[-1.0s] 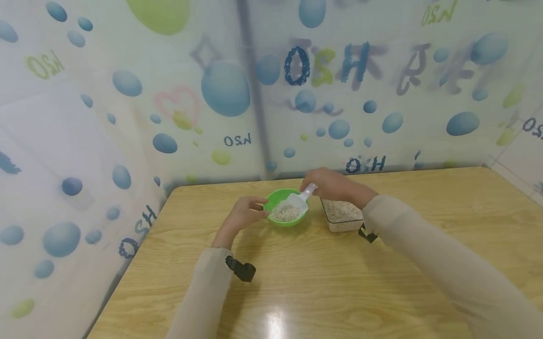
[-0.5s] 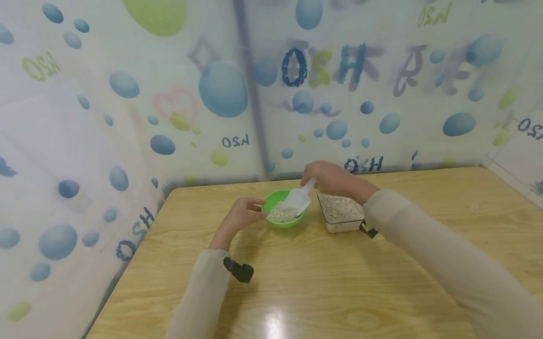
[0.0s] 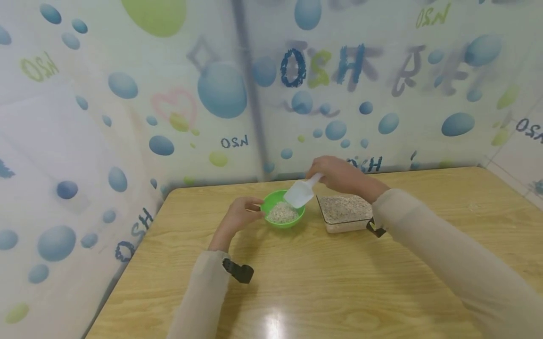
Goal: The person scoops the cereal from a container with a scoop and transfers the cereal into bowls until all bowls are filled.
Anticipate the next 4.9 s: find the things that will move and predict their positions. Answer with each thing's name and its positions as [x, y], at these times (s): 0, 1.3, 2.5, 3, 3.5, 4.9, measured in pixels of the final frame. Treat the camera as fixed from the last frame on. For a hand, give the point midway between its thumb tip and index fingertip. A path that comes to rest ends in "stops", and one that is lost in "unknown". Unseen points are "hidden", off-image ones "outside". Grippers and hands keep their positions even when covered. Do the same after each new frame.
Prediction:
white plastic scoop: [302, 191] [363, 187] [369, 185] [363, 193] [357, 198] [354, 201]
left hand: [260, 208] [309, 207] [322, 213] stops
right hand: [310, 181] [372, 177] [373, 173] [368, 181] [366, 190] [367, 195]

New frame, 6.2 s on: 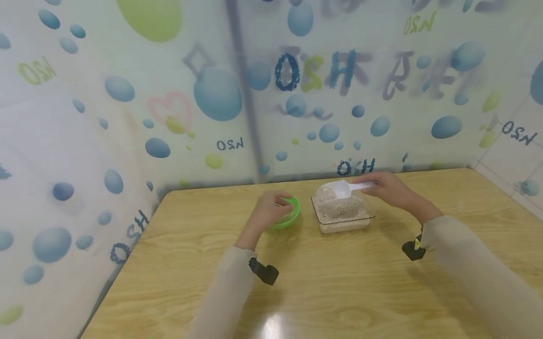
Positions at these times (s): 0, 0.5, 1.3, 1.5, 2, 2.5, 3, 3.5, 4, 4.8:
white plastic scoop: [340, 190] [323, 190] [306, 191] [303, 192] [302, 190] [297, 189] [285, 193] [282, 199] [289, 194] [328, 185]
left hand: [289, 202] [262, 198] [254, 208] [255, 209] [255, 209] [255, 209] [255, 210] [255, 210] [255, 209] [270, 205]
right hand: [353, 185] [335, 184] [315, 184] [314, 184] [311, 180] [306, 180] [293, 184] [289, 188] [297, 185] [338, 175]

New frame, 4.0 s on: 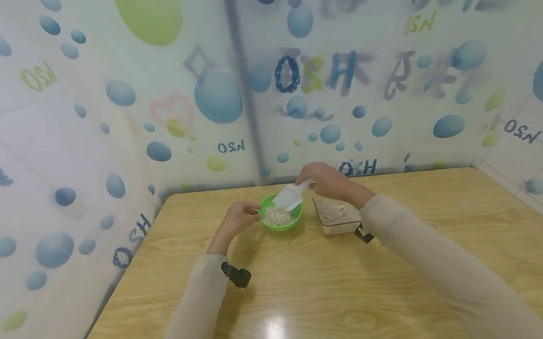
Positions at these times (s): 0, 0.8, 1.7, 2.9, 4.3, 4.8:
white plastic scoop: [291, 196] [329, 186] [357, 200] [351, 203] [341, 208] [343, 209]
left hand: [257, 211] [272, 207] [317, 213] stops
right hand: [298, 186] [340, 176] [362, 188] [360, 194] [351, 202] [354, 201]

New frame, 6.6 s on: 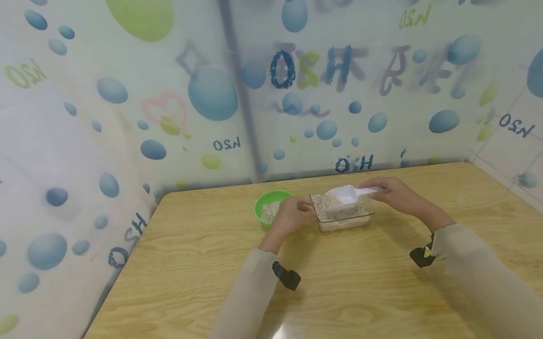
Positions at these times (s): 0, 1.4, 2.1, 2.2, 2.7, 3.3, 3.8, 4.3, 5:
white plastic scoop: [346, 196] [310, 192] [305, 189] [304, 188] [301, 188] [287, 192] [282, 197] [283, 197] [294, 189]
left hand: [310, 209] [250, 199] [254, 207] stops
right hand: [359, 191] [321, 185] [315, 180] [314, 179] [310, 179] [295, 185] [289, 188] [290, 189] [302, 182]

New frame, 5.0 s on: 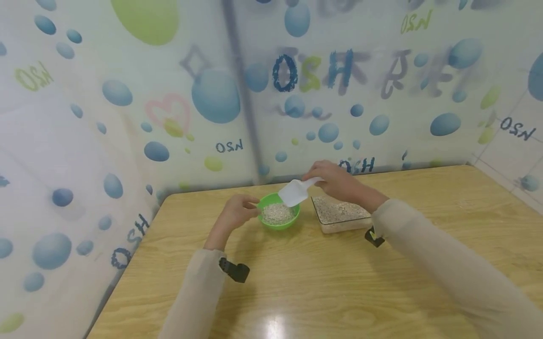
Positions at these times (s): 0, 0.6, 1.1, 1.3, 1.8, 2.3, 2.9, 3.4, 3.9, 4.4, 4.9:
white plastic scoop: [296, 191] [324, 185] [344, 195] [349, 197] [352, 200] [348, 202] [343, 203] [339, 205] [340, 204] [344, 201] [347, 197]
left hand: [256, 206] [291, 205] [314, 211] stops
right hand: [304, 183] [334, 177] [354, 185] [357, 188] [360, 190] [357, 194] [351, 197] [349, 198] [351, 197] [356, 195] [359, 192]

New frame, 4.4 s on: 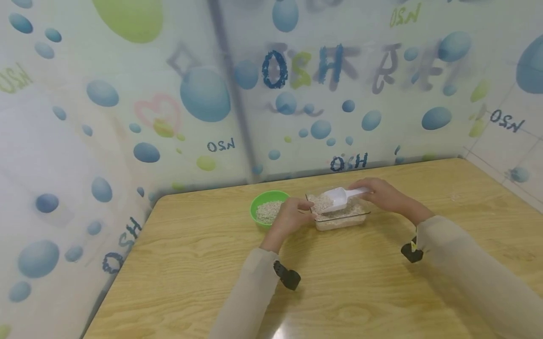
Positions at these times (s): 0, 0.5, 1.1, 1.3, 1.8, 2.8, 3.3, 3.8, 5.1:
white plastic scoop: [337, 198] [340, 194] [331, 189] [325, 188] [310, 191] [294, 194] [288, 199] [287, 197] [293, 188]
left hand: [311, 210] [310, 210] [295, 201] [286, 199] [264, 198] [250, 209] stops
right hand: [349, 192] [352, 188] [343, 184] [338, 183] [323, 183] [303, 185] [296, 189] [294, 187] [300, 179]

